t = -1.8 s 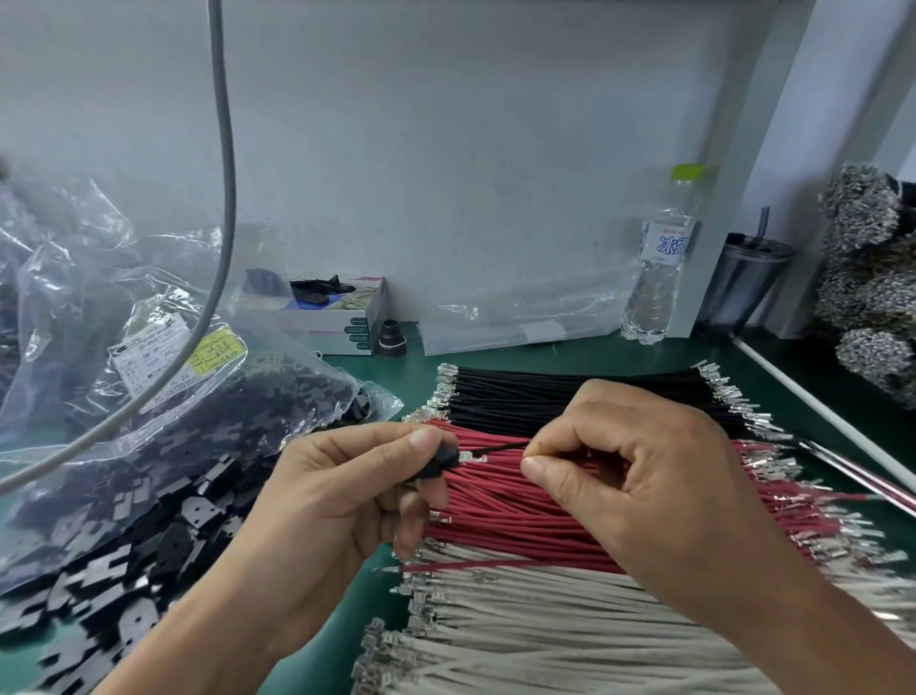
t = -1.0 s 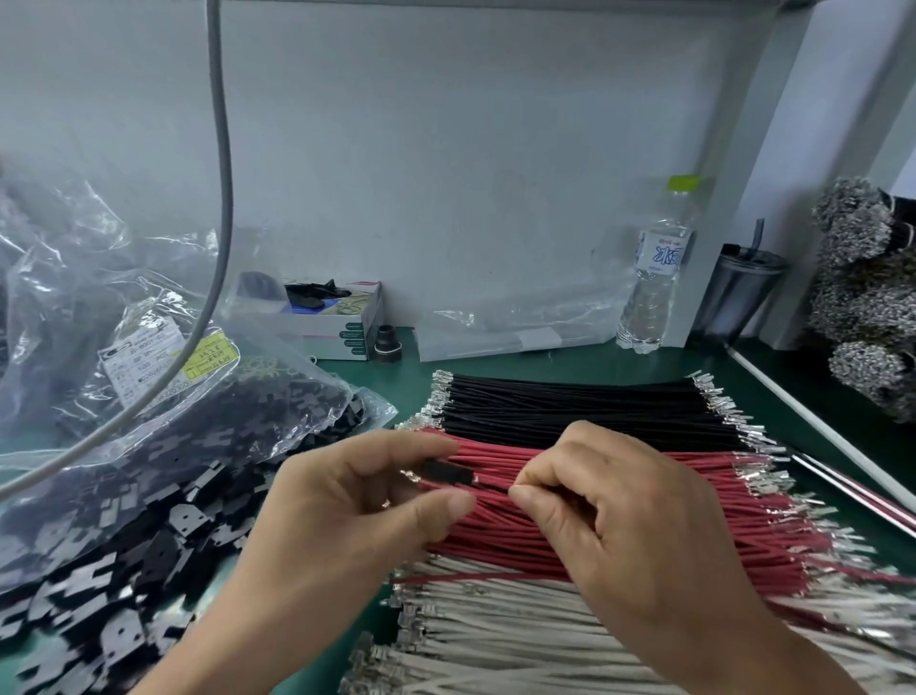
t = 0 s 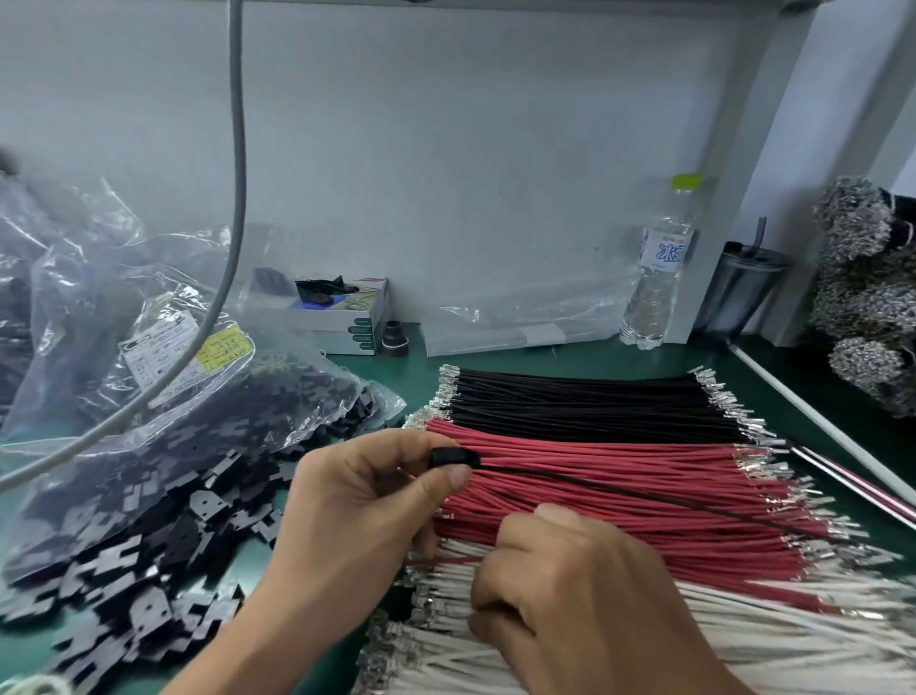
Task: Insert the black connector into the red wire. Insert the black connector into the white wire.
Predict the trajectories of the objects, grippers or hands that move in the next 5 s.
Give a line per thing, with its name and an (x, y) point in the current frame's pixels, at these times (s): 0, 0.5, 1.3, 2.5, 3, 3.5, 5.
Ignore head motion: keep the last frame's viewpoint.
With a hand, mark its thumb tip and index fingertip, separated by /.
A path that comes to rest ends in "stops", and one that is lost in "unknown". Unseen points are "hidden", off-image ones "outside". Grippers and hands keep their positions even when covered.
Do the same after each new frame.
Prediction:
black connector: (454, 459) (449, 455) (467, 475) hidden hidden hidden hidden
black wire: (658, 497) (746, 516) hidden hidden hidden hidden hidden
red wire: (658, 502) (781, 587) (801, 600) hidden hidden hidden hidden
white wire: (716, 599) (499, 471) (505, 483) hidden hidden hidden hidden
left hand: (466, 478)/(462, 456) (458, 485)/(458, 458) (480, 494)/(471, 469) unknown
right hand: (470, 693)/(495, 657) (514, 467)/(516, 484) (531, 475)/(525, 488) unknown

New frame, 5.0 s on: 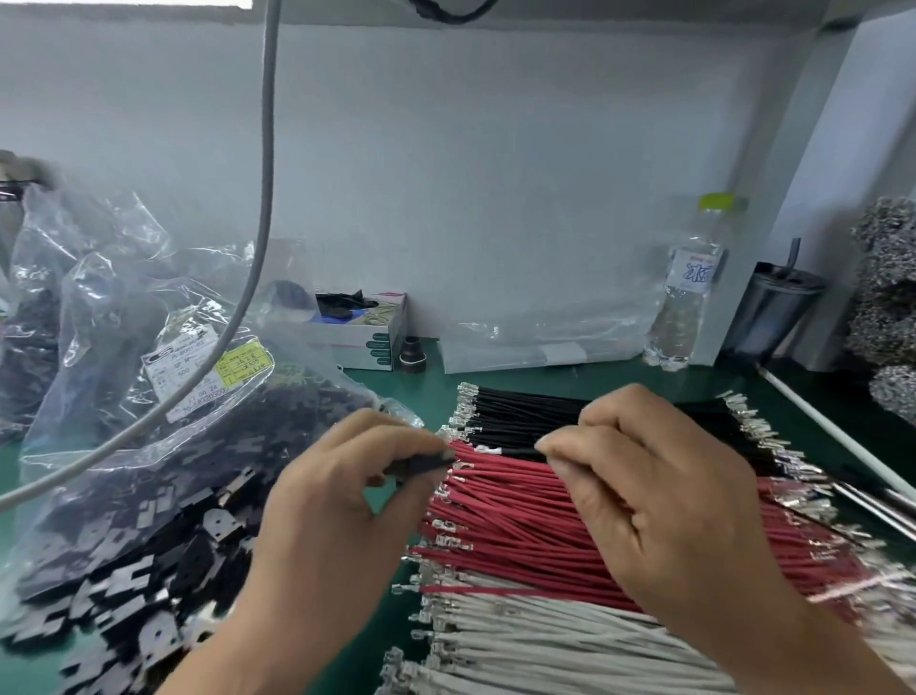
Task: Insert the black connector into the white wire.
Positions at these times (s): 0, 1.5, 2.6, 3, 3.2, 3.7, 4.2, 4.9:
black connector: (418, 464) (467, 502) (462, 472) (465, 496) (473, 492) (471, 498) (468, 484) (459, 483)
black wire: (527, 453) (716, 530) (728, 486) (672, 496) (644, 501) (580, 512) (661, 497) (649, 495)
red wire: hidden hidden (510, 469) (751, 505) (494, 493) (506, 506) (662, 506) (649, 507)
left hand: (443, 480)/(448, 452) (485, 522)/(489, 493) (446, 470)/(461, 467) (457, 484)/(471, 485) (491, 500)/(477, 456) (486, 524)/(492, 485) (477, 503)/(480, 473) (472, 498)/(474, 468)
right hand: (561, 443)/(552, 441) (521, 478)/(519, 485) (534, 474)/(517, 479) (538, 481)/(527, 492) (513, 487)/(513, 495) (517, 486)/(525, 505) (491, 677)/(507, 630) outside

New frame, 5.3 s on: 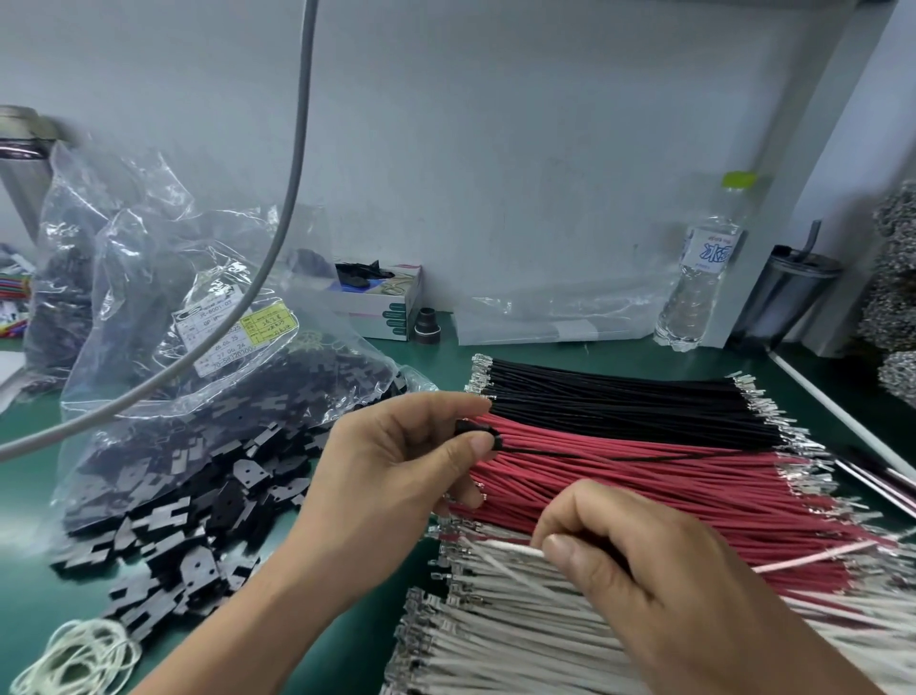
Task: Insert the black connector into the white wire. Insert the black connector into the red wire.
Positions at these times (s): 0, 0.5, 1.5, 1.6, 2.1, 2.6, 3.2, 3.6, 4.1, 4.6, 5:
black connector: (478, 434) (483, 458) (499, 457) (505, 452) (506, 456) (520, 475) (469, 392) hidden hidden hidden hidden
black wire: (658, 457) (573, 469) (564, 467) (560, 463) (556, 472) (561, 489) (573, 410) hidden hidden hidden hidden
red wire: (658, 466) hidden hidden hidden hidden hidden (565, 399) outside hidden hidden hidden
white wire: (522, 549) (575, 434) (658, 496) (659, 498) (660, 505) (653, 500) (618, 404) outside hidden hidden hidden
black connector: hidden hidden hidden hidden hidden hidden hidden hidden hidden (372, 440) (370, 421)
left hand: (486, 444)/(492, 408) (494, 461)/(504, 446) (509, 500)/(514, 445) (510, 500)/(514, 442) (521, 502)/(526, 453) (527, 518)/(535, 466) (464, 417)/(448, 358) (368, 431)/(376, 417) (373, 483)/(378, 460) (397, 464)/(398, 435) (423, 427)/(421, 414)
right hand: (543, 544)/(529, 496) (599, 440)/(592, 459) (588, 483)/(599, 503) (587, 473)/(585, 495) (583, 462)/(583, 480) (583, 466)/(578, 485) (632, 418)/(612, 405) outside (736, 492)/(735, 484) (546, 360)/(543, 357) (553, 354)/(546, 357)

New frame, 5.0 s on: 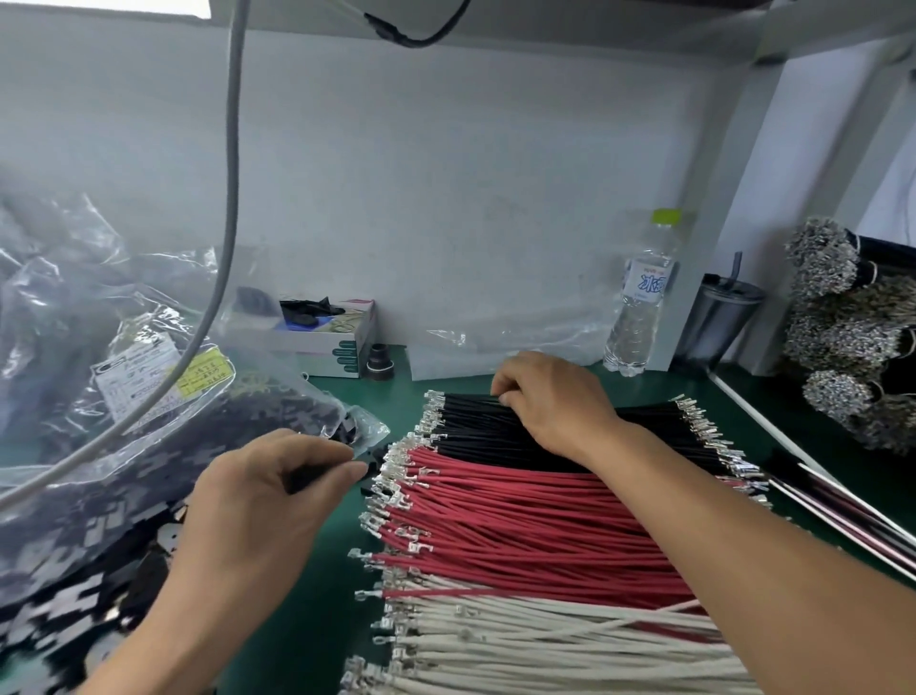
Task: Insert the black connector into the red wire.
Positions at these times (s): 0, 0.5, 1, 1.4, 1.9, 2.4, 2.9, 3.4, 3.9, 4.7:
black connector: (308, 474) (362, 447) (386, 468) (389, 468) (406, 485) (423, 500) (422, 506) (379, 465) (370, 458) (407, 482)
black wire: (601, 411) (489, 403) (685, 302) (647, 314) (478, 478) (577, 492) (534, 503) (592, 471) (586, 457) (639, 486)
red wire: hidden hidden hidden hidden hidden hidden hidden hidden (504, 514) (459, 484)
left hand: (365, 476)/(362, 463) (383, 464)/(383, 430) (400, 485)/(406, 440) (402, 487)/(411, 450) (432, 509)/(428, 471) (440, 525)/(443, 486) (441, 521)/(441, 486) (398, 480)/(395, 443) (387, 478)/(386, 447) (407, 471)/(420, 473)
right hand: (503, 388)/(496, 390) (515, 403)/(517, 401) (685, 217)/(670, 197) (560, 298)/(537, 293) (506, 476)/(494, 472) (510, 490)/(492, 480) (475, 492)/(476, 495) (458, 547)/(463, 541) (483, 521)/(473, 528) (485, 483)/(465, 475)

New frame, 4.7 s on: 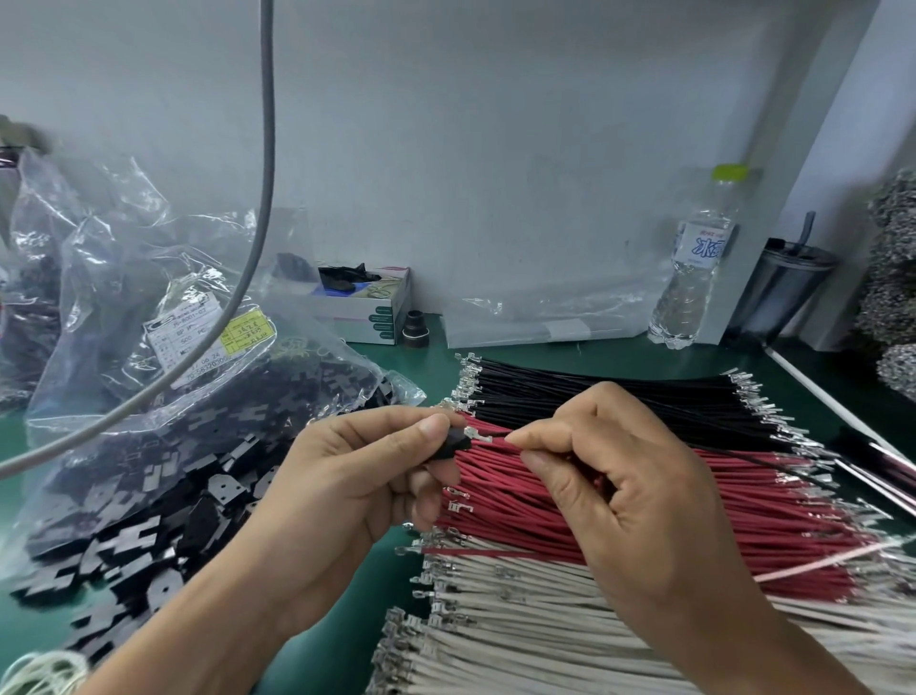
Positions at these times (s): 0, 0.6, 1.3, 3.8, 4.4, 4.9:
black connector: (449, 441) (448, 454) (457, 459) hidden (463, 456) (471, 469)
black wire: (701, 453) (526, 440) (499, 471) hidden hidden hidden
red wire: (504, 444) (497, 457) (500, 468) hidden hidden hidden
left hand: (450, 429)/(461, 434) (454, 437)/(466, 448) (481, 484)/(482, 465) unknown
right hand: (532, 444)/(510, 437) (552, 435)/(534, 431) (520, 455)/(512, 460) unknown

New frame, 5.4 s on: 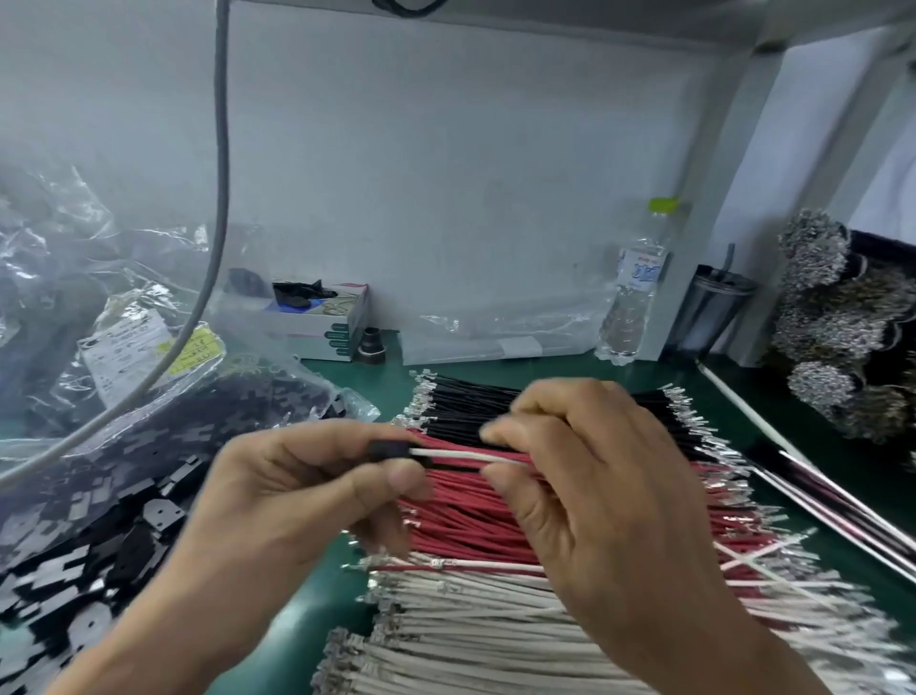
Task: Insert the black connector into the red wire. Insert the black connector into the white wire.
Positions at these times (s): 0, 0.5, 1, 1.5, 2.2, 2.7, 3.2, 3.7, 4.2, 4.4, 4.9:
black connector: (392, 451) (785, 345) hidden hidden hidden hidden hidden hidden hidden hidden hidden
red wire: (465, 449) (886, 392) hidden hidden hidden hidden hidden hidden hidden hidden hidden
white wire: (479, 457) (896, 392) (862, 526) hidden hidden hidden hidden hidden hidden hidden hidden
black connector: hidden hidden hidden hidden (322, 424) (354, 425) (398, 466) (403, 468) (415, 479) (415, 485) (372, 435)
black wire: hidden hidden hidden hidden (513, 389) (493, 430) (480, 453) (467, 467) (459, 476) (450, 484) (586, 438)
left hand: (415, 487)/(409, 446) (293, 433)/(304, 411) (305, 475)/(309, 466) (311, 474)/(320, 464) (311, 436)/(323, 417) (375, 441)/(369, 414) (411, 493)/(430, 457) (423, 498)/(423, 464) (438, 501)/(437, 468) (434, 508)/(438, 478) (395, 452)/(392, 422)
right hand: (497, 455)/(496, 436) (912, 423)/(906, 415) (774, 433)/(766, 418) (500, 392)/(496, 386) (536, 387)/(533, 403) (523, 438)/(501, 433) (504, 454)/(493, 455) (489, 463)/(479, 463) (475, 473)/(472, 478) (458, 475)/(461, 485) (435, 512)/(440, 500)

